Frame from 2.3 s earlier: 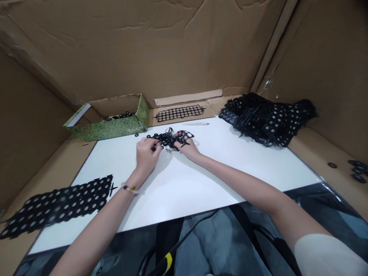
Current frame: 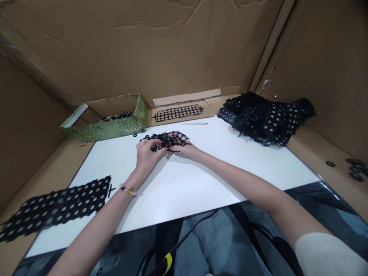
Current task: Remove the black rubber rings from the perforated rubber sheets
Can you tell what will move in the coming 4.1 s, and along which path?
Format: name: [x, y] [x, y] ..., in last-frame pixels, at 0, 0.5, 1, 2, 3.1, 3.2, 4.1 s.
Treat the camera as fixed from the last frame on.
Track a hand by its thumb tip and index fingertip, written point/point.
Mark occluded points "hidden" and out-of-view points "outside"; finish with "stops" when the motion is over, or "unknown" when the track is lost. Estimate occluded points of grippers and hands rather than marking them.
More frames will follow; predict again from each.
left hand: [165, 147]/[162, 145] [153, 139]/[149, 133] [158, 144]/[159, 141] [147, 140]/[147, 137] [157, 140]/[156, 140] [144, 135]/[143, 135] [162, 144]/[162, 144]
right hand: [170, 149]/[169, 138] [173, 143]/[175, 135] [175, 142]/[177, 132] [177, 145]/[176, 134] [172, 144]/[175, 137] [173, 143]/[177, 136] [171, 145]/[173, 137]

